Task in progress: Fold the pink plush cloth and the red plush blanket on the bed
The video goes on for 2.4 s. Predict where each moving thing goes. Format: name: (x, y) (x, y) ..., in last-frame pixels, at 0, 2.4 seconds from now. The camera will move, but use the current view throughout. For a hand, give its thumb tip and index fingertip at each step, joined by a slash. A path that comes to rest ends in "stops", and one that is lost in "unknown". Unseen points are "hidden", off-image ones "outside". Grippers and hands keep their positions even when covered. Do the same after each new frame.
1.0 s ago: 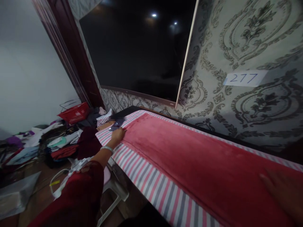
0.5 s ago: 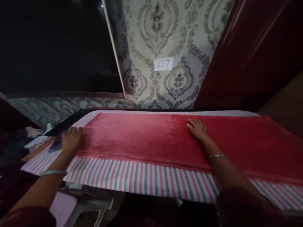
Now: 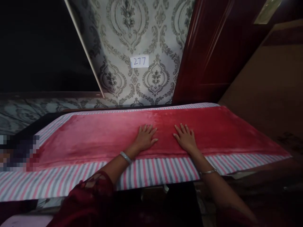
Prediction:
left hand: (158, 139)/(157, 128) (71, 134)/(65, 132)

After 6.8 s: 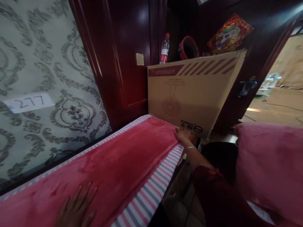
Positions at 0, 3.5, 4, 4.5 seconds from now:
red plush blanket: (90, 180) (116, 184) (117, 180) (123, 172)
left hand: (89, 210)/(95, 192) outside outside outside
right hand: (175, 132)/(175, 129) (109, 180)/(108, 173) unknown

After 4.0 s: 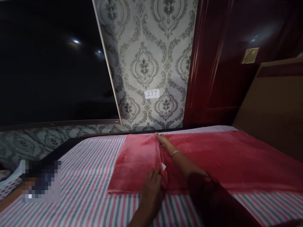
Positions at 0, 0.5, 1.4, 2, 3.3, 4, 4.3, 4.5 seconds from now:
red plush blanket: (194, 161) (195, 160) (196, 159) (199, 161) (191, 159) (173, 156) (171, 156) (174, 155)
left hand: (159, 186)/(164, 178) (167, 182)/(170, 180) (170, 184)/(175, 174) (170, 184)/(175, 174) (127, 156)/(125, 153) (120, 178)/(120, 182) (118, 179)/(119, 181) (124, 180)/(121, 165)

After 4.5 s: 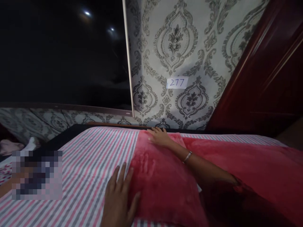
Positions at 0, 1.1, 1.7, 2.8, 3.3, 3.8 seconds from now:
red plush blanket: (208, 173) (190, 170) (146, 180) (159, 177) (162, 171) (175, 181)
left hand: (133, 192)/(131, 172) (134, 193)/(132, 187) (47, 194)/(48, 195) (119, 202)/(126, 184) (185, 189)/(190, 174) (208, 205)/(210, 187)
right hand: (148, 139)/(147, 130) (154, 139)/(154, 136) (123, 128)/(125, 125) (191, 157)/(188, 148) outside outside

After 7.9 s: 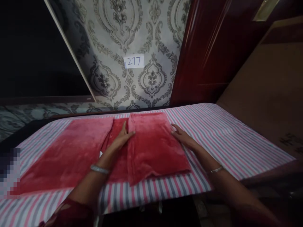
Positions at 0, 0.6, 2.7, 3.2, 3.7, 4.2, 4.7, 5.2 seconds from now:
red plush blanket: (118, 150) (112, 153) (115, 151) (113, 150) (113, 150) (113, 150) (113, 150) (112, 153)
left hand: (136, 131)/(126, 121) (134, 148)/(125, 133) (133, 120)/(132, 114) (143, 128)/(138, 120) (142, 122)/(136, 116) (144, 129)/(139, 121) (137, 144)/(132, 134) (128, 156)/(123, 144)
right hand: (170, 131)/(170, 125) (171, 148)/(175, 134) (138, 158)/(132, 150) (150, 128)/(152, 120) (150, 128)/(152, 121) (151, 127)/(152, 120) (157, 125)/(158, 119) (142, 120)/(140, 113)

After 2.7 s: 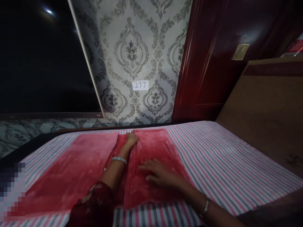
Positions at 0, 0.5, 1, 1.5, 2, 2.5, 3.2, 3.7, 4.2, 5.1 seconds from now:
red plush blanket: (121, 167) (119, 167) (119, 167) (119, 167) (119, 167) (118, 170) (117, 171) (116, 169) (116, 169) (114, 174)
left hand: (139, 136)/(137, 129) (148, 144)/(143, 136) (147, 138)/(142, 132) (149, 145)/(144, 137) (142, 161)/(137, 150) (134, 173)/(129, 161) (131, 188)/(128, 163) (138, 182)/(135, 160) (139, 192)/(138, 170) (94, 189)/(98, 181)
right hand: (144, 176)/(138, 167) (155, 144)/(157, 137) (155, 144)/(157, 137) (156, 143)/(157, 136) (162, 141)/(162, 136) (147, 136)/(145, 129) (137, 129)/(138, 130) (130, 134)/(130, 129) (128, 140)/(129, 134) (115, 137)/(114, 128)

